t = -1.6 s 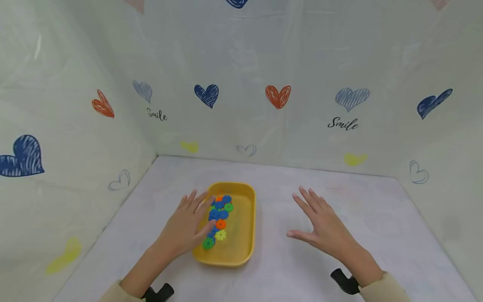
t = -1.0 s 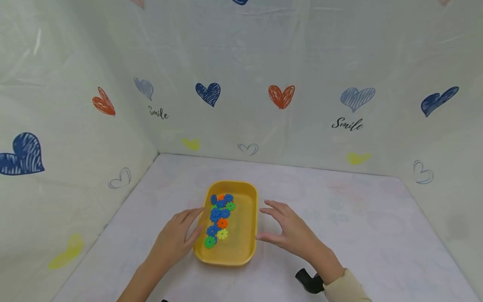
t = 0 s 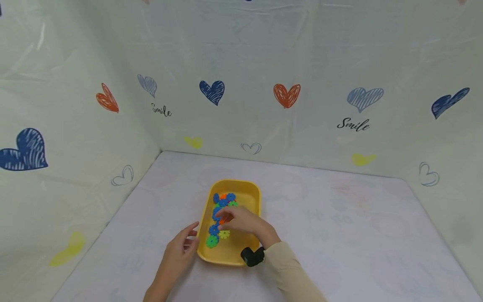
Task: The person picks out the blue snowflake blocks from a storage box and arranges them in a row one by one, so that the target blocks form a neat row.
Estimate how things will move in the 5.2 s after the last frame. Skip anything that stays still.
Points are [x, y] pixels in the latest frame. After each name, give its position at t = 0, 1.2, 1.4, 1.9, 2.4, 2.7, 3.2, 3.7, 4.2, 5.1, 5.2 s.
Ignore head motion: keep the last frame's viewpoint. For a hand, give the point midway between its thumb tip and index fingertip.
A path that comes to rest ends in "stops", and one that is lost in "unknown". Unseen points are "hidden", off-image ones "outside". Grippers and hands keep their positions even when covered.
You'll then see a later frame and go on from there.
blue snowflake block: [214, 230] [214, 230] [216, 230] [216, 234] [217, 239] [218, 241] [216, 239] [219, 237] [230, 217] [272, 211] [275, 212]
right hand: [214, 225] [211, 232] [212, 232] [213, 233] [215, 238] [216, 237] [214, 241] [218, 237] [230, 220] [274, 214] [276, 215]

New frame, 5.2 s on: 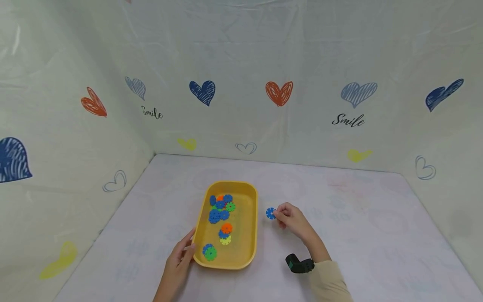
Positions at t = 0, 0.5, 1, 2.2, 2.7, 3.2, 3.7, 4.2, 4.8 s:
blue snowflake block: [271, 213] [281, 216] stops
right hand: [273, 216] [284, 218] [283, 220] [285, 216] [275, 210] [243, 221] [218, 233] [208, 245] [209, 250]

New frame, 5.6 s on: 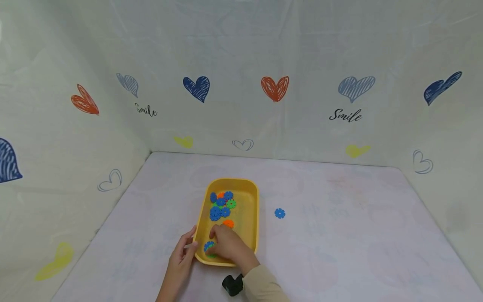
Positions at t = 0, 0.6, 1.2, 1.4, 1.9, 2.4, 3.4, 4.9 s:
blue snowflake block: [209, 246] [210, 246] [212, 244] [213, 243] [216, 235] [239, 220] [277, 216] [296, 214]
green snowflake block: [213, 255] hidden hidden hidden [222, 252] stops
right hand: [205, 250] [205, 252] [209, 252] [209, 249] [210, 238] [233, 222] [275, 216] [296, 214]

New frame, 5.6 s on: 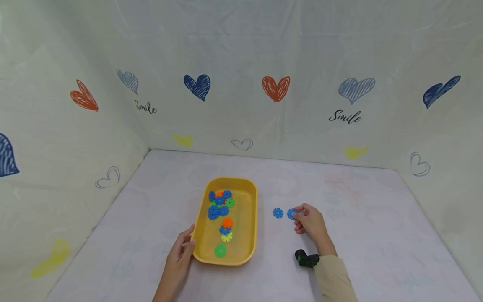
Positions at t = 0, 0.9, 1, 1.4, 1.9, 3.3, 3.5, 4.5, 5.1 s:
right hand: [292, 214] [292, 214] [292, 214] [292, 213] [288, 210] [223, 209] [218, 209] [210, 212] [211, 214]

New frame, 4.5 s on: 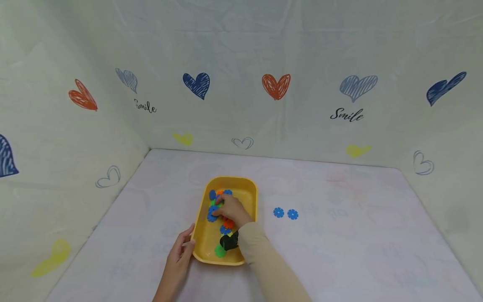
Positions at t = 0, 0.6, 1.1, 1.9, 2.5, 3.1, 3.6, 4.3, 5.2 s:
blue snowflake block: hidden hidden hidden [218, 216] [223, 211] [246, 213] [263, 211] [293, 213] [308, 215]
right hand: [210, 212] [211, 213] [211, 214] [215, 217] [224, 212] [248, 212] [266, 212] [297, 213] [312, 218]

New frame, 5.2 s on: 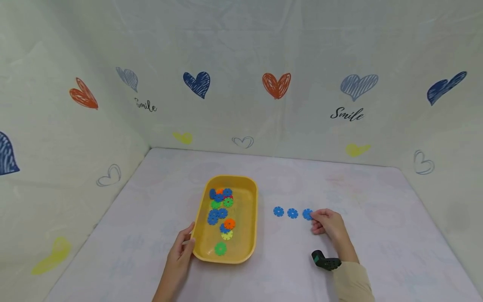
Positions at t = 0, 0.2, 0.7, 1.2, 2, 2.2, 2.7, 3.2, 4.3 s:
right hand: [311, 217] [310, 218] [306, 220] [306, 219] [306, 219] [307, 218] [289, 212] [250, 218] [216, 232]

